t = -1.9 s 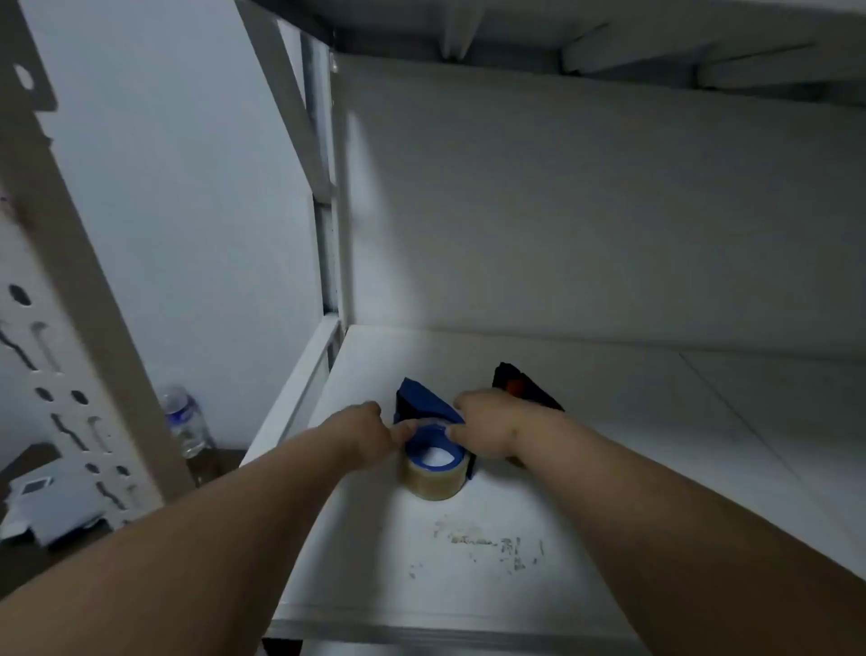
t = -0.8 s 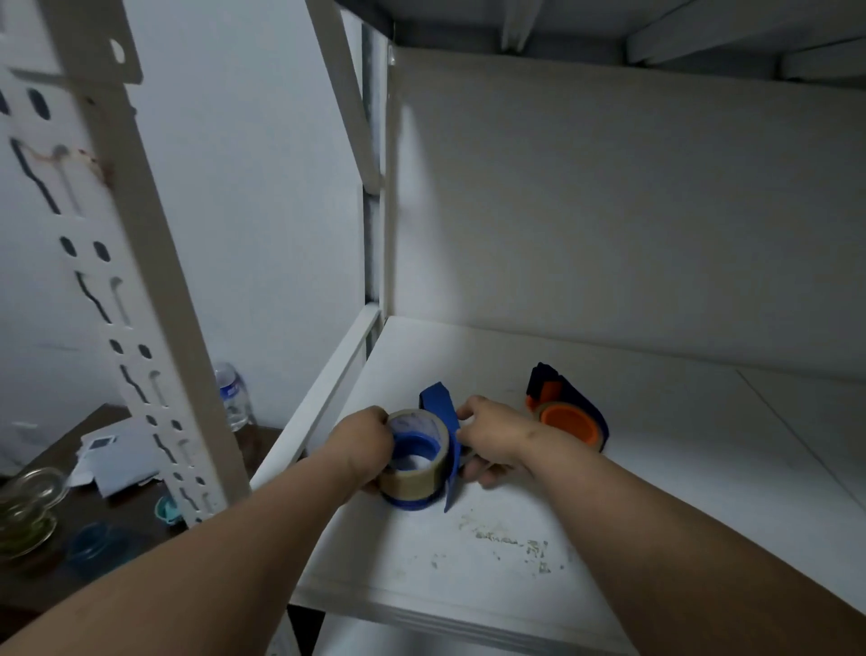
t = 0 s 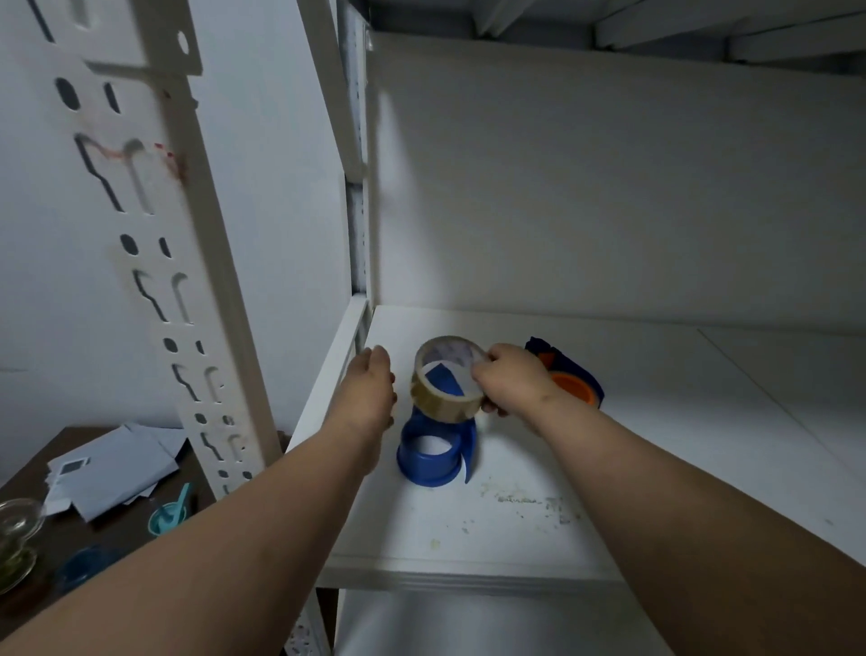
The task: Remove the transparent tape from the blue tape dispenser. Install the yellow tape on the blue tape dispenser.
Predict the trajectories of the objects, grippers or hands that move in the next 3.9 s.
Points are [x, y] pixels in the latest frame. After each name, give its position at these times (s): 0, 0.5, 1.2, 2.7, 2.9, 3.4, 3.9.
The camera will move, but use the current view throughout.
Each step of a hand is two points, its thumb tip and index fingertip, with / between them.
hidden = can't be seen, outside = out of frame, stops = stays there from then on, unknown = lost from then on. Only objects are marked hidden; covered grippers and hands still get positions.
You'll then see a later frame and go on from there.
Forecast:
blue tape dispenser: [438, 440] [434, 428] [446, 382] outside outside outside outside
brownish transparent tape roll: [449, 379] [474, 359] hidden hidden hidden hidden hidden
left hand: [379, 350]/[377, 350] [395, 422]/[388, 424] [420, 372]/[408, 373] outside outside outside outside
right hand: [473, 361]/[476, 375] [498, 358]/[496, 373] [456, 367]/[447, 370] outside outside outside outside

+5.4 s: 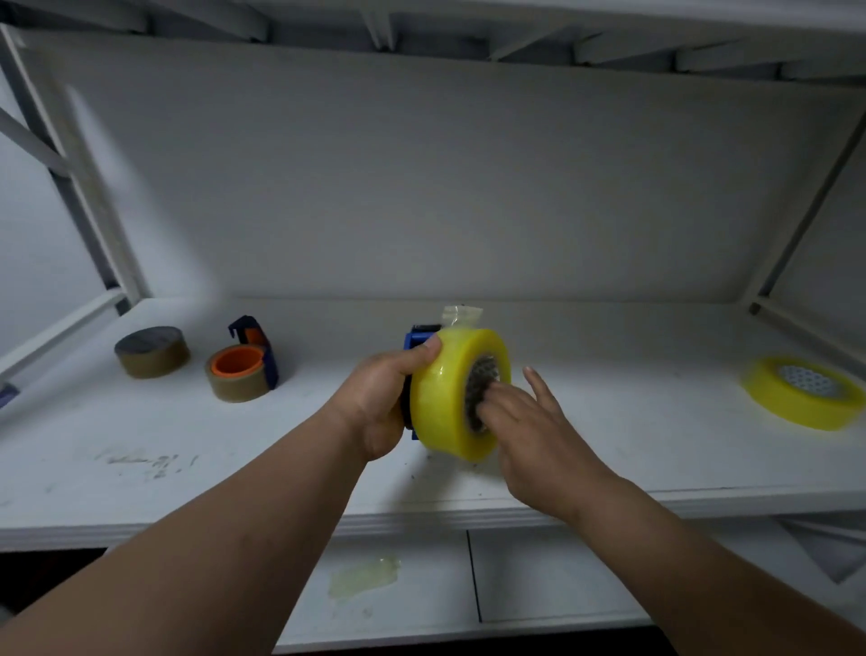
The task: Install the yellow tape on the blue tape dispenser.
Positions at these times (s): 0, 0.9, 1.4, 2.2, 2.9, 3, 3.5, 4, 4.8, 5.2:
blue tape dispenser: [414, 365] [394, 380] [263, 380] [238, 347] [367, 350] [370, 343] [288, 331] [227, 326] [104, 358] [125, 368]
yellow tape roll: [461, 391] [446, 402] [276, 429] [231, 415] [329, 409] [336, 401] [314, 380] [199, 394] [73, 443] [101, 444]
left hand: [444, 347]/[452, 357] [376, 395]/[370, 360] [247, 395]/[268, 365] [198, 387]/[248, 360] [282, 360]/[322, 361] [286, 362]/[325, 359] [318, 358]/[306, 338] [170, 338]/[228, 347] [98, 395]/[109, 379] [133, 392]/[126, 387]
right hand: [511, 441]/[476, 422] [436, 410]/[438, 390] [274, 396]/[268, 401] [331, 363]/[335, 374] [407, 319]/[384, 348] [405, 319]/[391, 352] [307, 393]/[335, 368] [203, 411]/[208, 391] [121, 364]/[160, 364] [169, 369]/[182, 378]

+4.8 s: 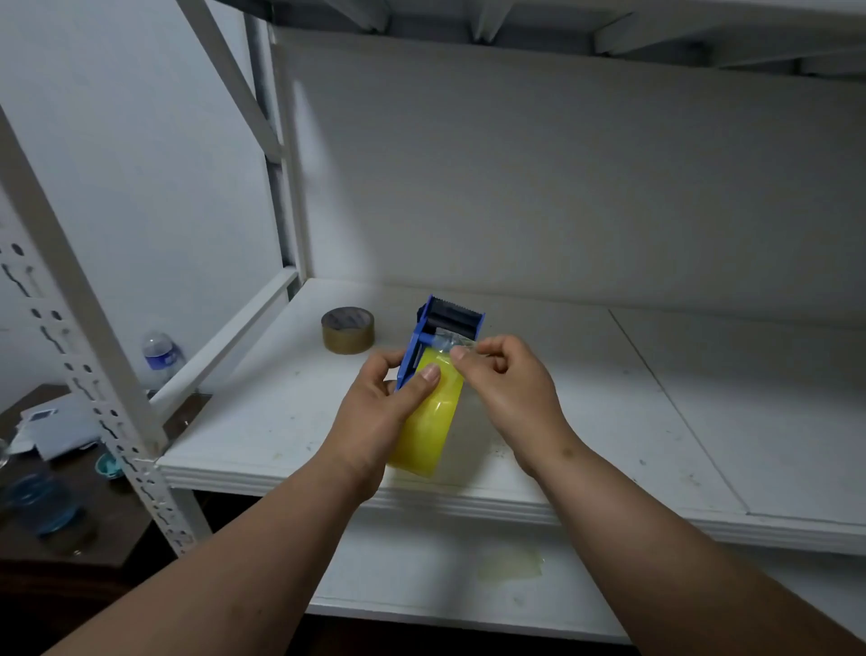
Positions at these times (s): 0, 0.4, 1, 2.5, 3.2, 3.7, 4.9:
blue tape dispenser: [436, 338] [428, 348] [388, 354] [372, 353] [373, 347] [377, 351] [400, 348]
yellow tape roll: [426, 413] [427, 416] [394, 417] [396, 408] [386, 407] [390, 409] [393, 403]
left hand: [443, 371]/[428, 357] [441, 371]/[423, 366] [407, 386]/[406, 362] [387, 365]/[391, 350] [379, 361]/[391, 354] [405, 373]/[407, 355] [401, 382]/[405, 362]
right hand: [454, 345]/[470, 349] [449, 352]/[460, 362] [413, 352]/[411, 357] [414, 336]/[422, 353] [394, 327]/[399, 333] [394, 328]/[405, 336] [403, 279]/[407, 292]

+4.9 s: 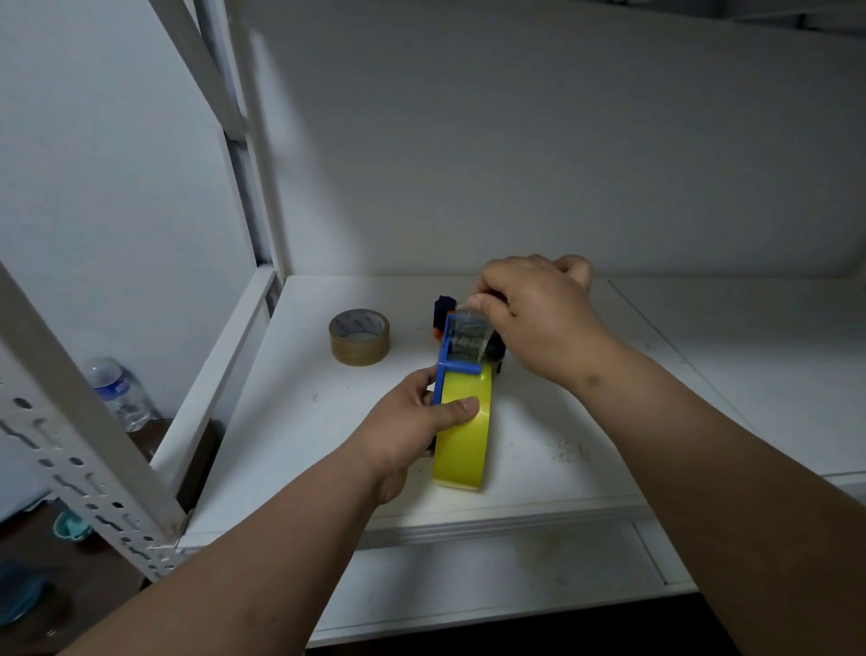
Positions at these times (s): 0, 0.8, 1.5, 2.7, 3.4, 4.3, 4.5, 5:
blue tape dispenser: [460, 363] [461, 372] [462, 368] [453, 359] [459, 384] [456, 394] stops
yellow tape roll: [463, 427] [456, 437] [454, 438] [451, 424] [446, 460] [445, 468] stops
left hand: [475, 406]/[462, 376] [465, 422]/[465, 390] [461, 377]/[456, 381] [459, 381]/[448, 367] [446, 461]/[449, 438] [447, 471]/[448, 438] stops
right hand: [472, 287]/[482, 303] [465, 298]/[481, 310] [495, 251]/[498, 276] [482, 232]/[483, 258] [475, 302]/[485, 321] [470, 333]/[454, 338] [438, 367]/[438, 331] [465, 330]/[458, 333]

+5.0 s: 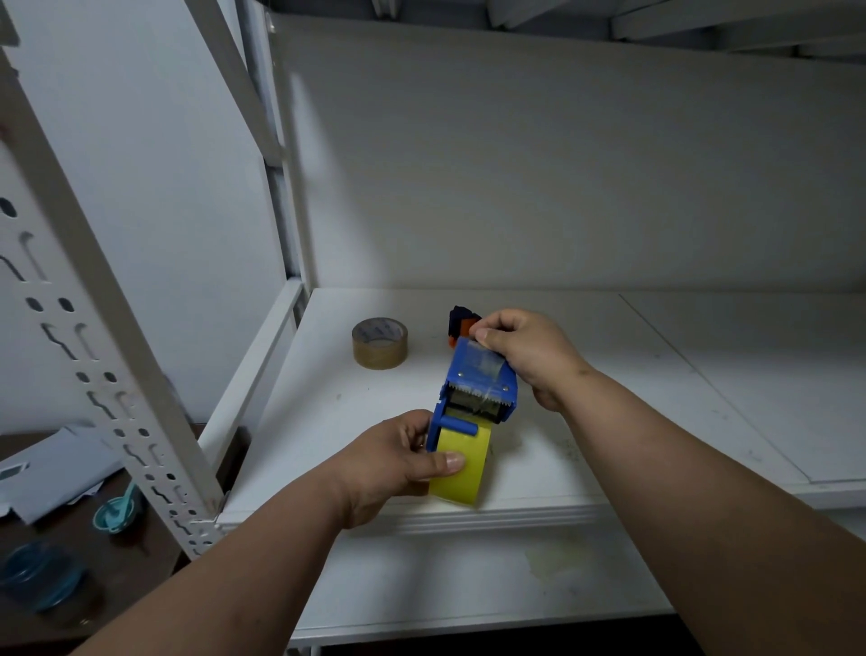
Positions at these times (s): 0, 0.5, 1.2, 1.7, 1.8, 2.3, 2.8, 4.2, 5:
blue tape dispenser: [472, 392] [461, 393] [462, 361] [461, 356] [459, 354] [431, 369] [390, 380] [375, 322] [365, 334]
yellow tape roll: [460, 460] [455, 456] [455, 421] [451, 421] [448, 420] [428, 423] [392, 427] [385, 363] [373, 374]
left hand: [458, 460]/[463, 432] [456, 457]/[461, 431] [459, 389]/[458, 408] [412, 359]/[448, 385] [432, 375]/[452, 383] [397, 381]/[407, 401] [381, 420]/[365, 396] [371, 370]/[354, 349] [394, 399]/[360, 360]
right hand: [477, 331]/[470, 333] [488, 357]/[473, 351] [498, 324]/[469, 347] [456, 393]/[463, 368] [455, 417]/[467, 370] [446, 415]/[457, 400] [408, 414]/[437, 395] [412, 362]/[419, 345] [410, 368]/[425, 348]

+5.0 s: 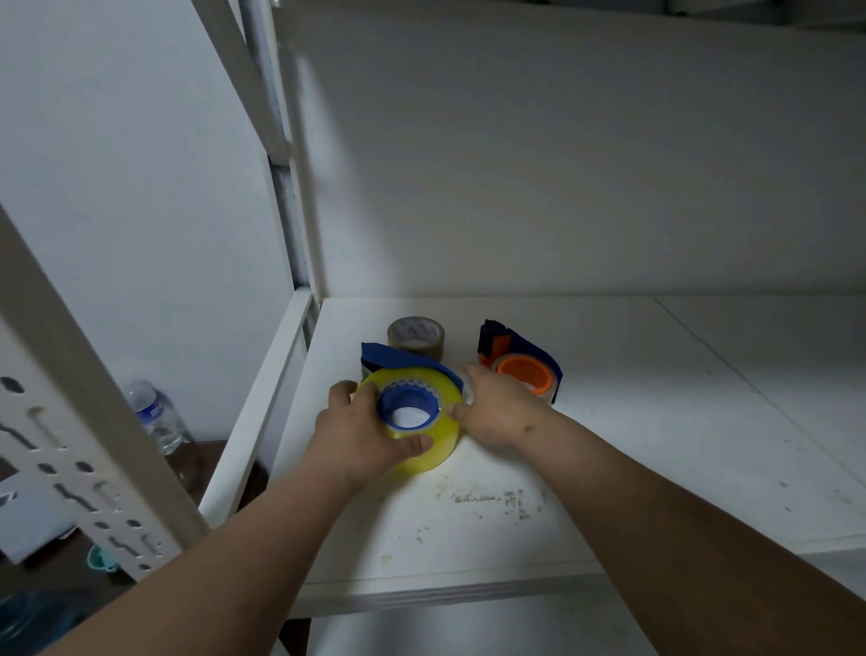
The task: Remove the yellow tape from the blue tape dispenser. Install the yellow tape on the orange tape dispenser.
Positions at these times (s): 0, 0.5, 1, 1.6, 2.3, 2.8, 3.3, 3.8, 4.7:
blue tape dispenser: [409, 379] [451, 366] [454, 364] [454, 364] [454, 364] [454, 364] [454, 364] [454, 364] hidden
yellow tape roll: [410, 417] [438, 407] [426, 408] [426, 408] [426, 408] [426, 408] [426, 408] [426, 408] hidden
orange and navy tape dispenser: [520, 361] [517, 355] [535, 359] [548, 348] [501, 340] [445, 323] [426, 287] [505, 307] outside
brown tape roll: [522, 381] [513, 387] [521, 390] [538, 391] [493, 379] [571, 289] [495, 334] [514, 357] [514, 357]
left hand: [431, 439]/[386, 389] [436, 402]/[401, 357] [502, 396]/[475, 371] [527, 375]/[526, 383] [457, 347]/[492, 361] [415, 327]/[427, 323] [405, 289]/[403, 288] [488, 317]/[466, 311] outside
right hand: [446, 400]/[460, 373] [508, 377]/[527, 349] [520, 398]/[535, 392] [552, 344]/[537, 351] [471, 414]/[495, 410] [565, 296]/[564, 307] [507, 346]/[489, 317] [544, 301]/[541, 333] outside

